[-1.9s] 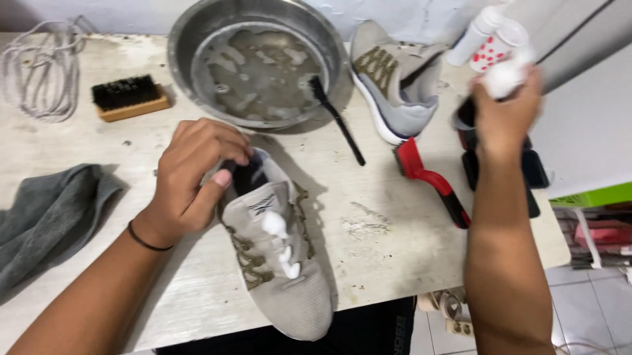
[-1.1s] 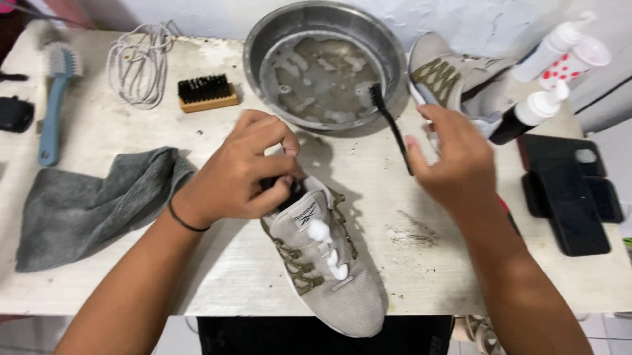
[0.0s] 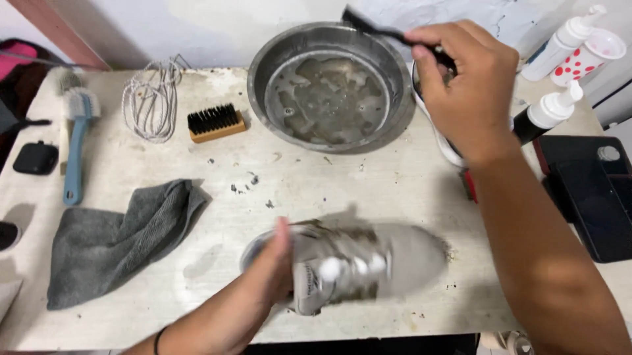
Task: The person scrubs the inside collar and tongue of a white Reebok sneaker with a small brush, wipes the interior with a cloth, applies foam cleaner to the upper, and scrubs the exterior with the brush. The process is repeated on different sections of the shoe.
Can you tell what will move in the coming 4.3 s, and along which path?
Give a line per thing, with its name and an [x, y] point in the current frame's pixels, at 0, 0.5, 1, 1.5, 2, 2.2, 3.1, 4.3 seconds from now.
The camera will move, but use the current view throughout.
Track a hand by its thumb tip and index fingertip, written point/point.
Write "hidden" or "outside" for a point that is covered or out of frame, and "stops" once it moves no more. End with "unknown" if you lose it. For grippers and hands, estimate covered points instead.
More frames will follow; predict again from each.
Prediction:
white Reebok sneaker: [351, 264] [327, 218] [301, 190] [311, 190] [248, 208] [256, 206] [293, 216] [323, 209]
small thin black brush: [397, 35] [391, 89] [377, 124] [395, 126] [347, 251] [339, 245] [322, 282] [337, 291]
left hand: [282, 214]/[365, 239] [200, 281]/[299, 223] [203, 292]/[286, 208] [210, 288]/[294, 197] [239, 304]/[245, 245] [245, 318]/[251, 249] [243, 343]/[271, 245] [249, 351]/[290, 247]
right hand: [420, 44]/[408, 36] [366, 99]/[360, 82] [379, 142]/[381, 108] [410, 138]/[402, 117] [365, 238]/[362, 241] [354, 241]/[361, 239] [335, 286]/[345, 279] [354, 287]/[369, 285]

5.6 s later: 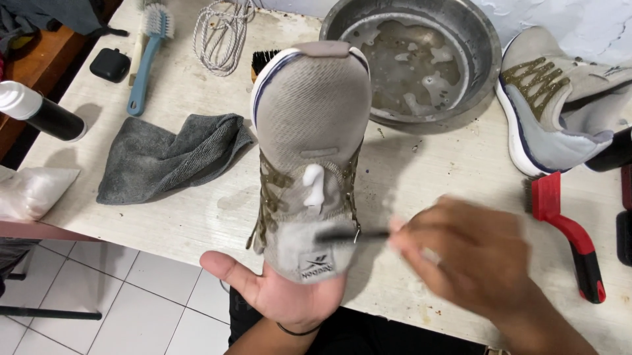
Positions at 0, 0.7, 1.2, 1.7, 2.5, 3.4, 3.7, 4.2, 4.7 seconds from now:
white Reebok sneaker: [310, 163] [347, 181] [353, 184] [353, 179] [305, 163] [296, 152] [301, 150] [300, 150] [296, 154]
small thin black brush: [373, 235] [425, 200] [416, 194] [397, 214] [364, 245] [367, 232] [367, 226] [368, 225] [370, 231]
left hand: [207, 261]/[283, 179] [228, 272]/[300, 187] [235, 274]/[305, 194] [232, 265]/[307, 188] [205, 265]/[275, 177] [209, 277]/[259, 173] [215, 267]/[272, 170] [216, 269]/[269, 171] [209, 283]/[270, 175]
right hand: [388, 240]/[395, 242] [450, 204]/[466, 199] [443, 193]/[448, 192] [415, 208]/[420, 206] [378, 241]/[393, 246] [381, 227]/[398, 230] [379, 223]/[398, 231] [378, 224]/[394, 220] [379, 229]/[396, 226]

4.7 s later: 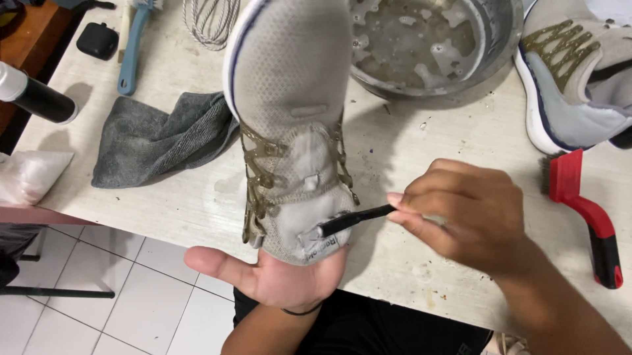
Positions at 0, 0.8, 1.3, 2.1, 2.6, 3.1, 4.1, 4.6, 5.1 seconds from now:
white Reebok sneaker: [293, 130] [268, 132] [267, 130] [298, 130] [305, 144] [281, 142] [280, 132] [287, 132] [318, 138]
small thin black brush: [372, 213] [357, 233] [356, 232] [344, 230] [350, 224] [359, 215] [360, 204] [357, 205] [368, 216]
left hand: [205, 266]/[266, 154] [185, 266]/[245, 149] [186, 263]/[248, 144] [207, 251]/[270, 149] [209, 269]/[277, 164] [179, 272]/[263, 170] [212, 285]/[292, 186] [191, 277]/[261, 175] [177, 247]/[284, 181]
right hand: [383, 210]/[401, 207] [372, 232]/[389, 232] [368, 232]/[379, 231] [357, 230]/[372, 230] [360, 224]/[378, 225] [371, 213]/[394, 223] [375, 205]/[390, 213] [378, 208]/[386, 211] [385, 212]/[394, 218]

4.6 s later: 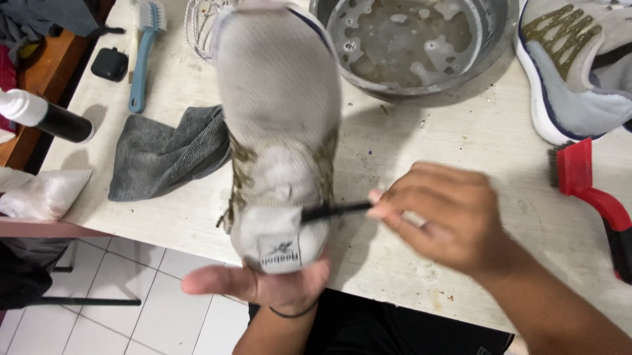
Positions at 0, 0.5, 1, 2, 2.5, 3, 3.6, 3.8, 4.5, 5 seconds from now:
white Reebok sneaker: [279, 140] [304, 144] [318, 157] [237, 158] [213, 156] [234, 162] [215, 160] [219, 158] [230, 165] [257, 160]
small thin black brush: [351, 207] [362, 217] [348, 248] [330, 203] [324, 221] [318, 240] [304, 259] [302, 245] [299, 272] [294, 265]
left hand: [196, 283]/[255, 182] [177, 254]/[267, 188] [189, 251]/[263, 164] [186, 288]/[224, 178] [158, 288]/[186, 159] [156, 292]/[203, 182] [139, 277]/[186, 174] [141, 277]/[185, 178] [146, 274]/[196, 175] [166, 255]/[232, 202]
right hand: [372, 209]/[380, 212] [379, 213]/[388, 218] [364, 249]/[378, 238] [351, 209]/[355, 210] [352, 243]/[341, 220] [337, 268]/[335, 245] [319, 289]/[316, 264] [322, 267]/[317, 253] [317, 295]/[314, 285] [309, 290]/[308, 285]

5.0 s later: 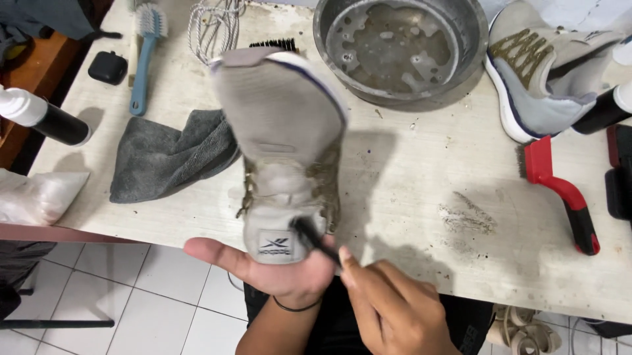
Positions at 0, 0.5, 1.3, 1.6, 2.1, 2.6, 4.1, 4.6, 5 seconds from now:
white Reebok sneaker: [286, 158] [319, 166] [358, 163] [371, 170] [385, 175] [382, 181] [366, 159] [369, 162] [384, 168]
small thin black brush: [327, 250] [340, 247] [370, 242] [364, 242] [378, 233] [391, 237] [369, 245] [364, 269] [379, 246]
left hand: [194, 251]/[274, 194] [213, 253]/[281, 174] [236, 258]/[321, 171] [253, 213]/[332, 155] [292, 207]/[376, 171] [298, 239]/[370, 174] [297, 204]/[339, 170] [316, 207]/[341, 177] [332, 214]/[356, 179]
right hand: [342, 272]/[342, 267] [359, 259]/[365, 257] [393, 255]/[391, 244] [391, 262]/[381, 249] [404, 255]/[396, 240] [414, 259]/[403, 236] [383, 266]/[384, 228] [395, 293]/[382, 280] [403, 265]/[396, 262]

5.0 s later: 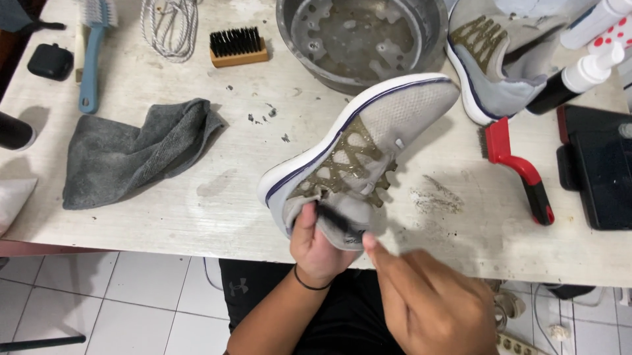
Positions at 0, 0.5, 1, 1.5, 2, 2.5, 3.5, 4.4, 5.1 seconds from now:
white Reebok sneaker: [355, 156] [359, 151] [359, 159] [362, 162] [361, 161] [363, 164] [367, 170] stops
small thin black brush: [354, 232] [359, 239] [356, 247] [356, 229] [370, 215] [382, 205] [381, 211] [372, 237] [364, 239]
left hand: [307, 205]/[329, 168] [310, 196]/[334, 164] [300, 190]/[331, 160] [310, 190]/[339, 171] [318, 191]/[352, 163] [326, 194]/[357, 186] [328, 196]/[351, 170] [324, 195]/[358, 213] [322, 191]/[364, 198]
right hand: [377, 249]/[370, 247] [390, 259]/[379, 250] [388, 265]/[372, 256] [386, 255]/[373, 244] [401, 241]/[384, 223] [410, 230]/[396, 211] [411, 241]/[394, 223] [407, 265]/[389, 252] [399, 267]/[379, 248]

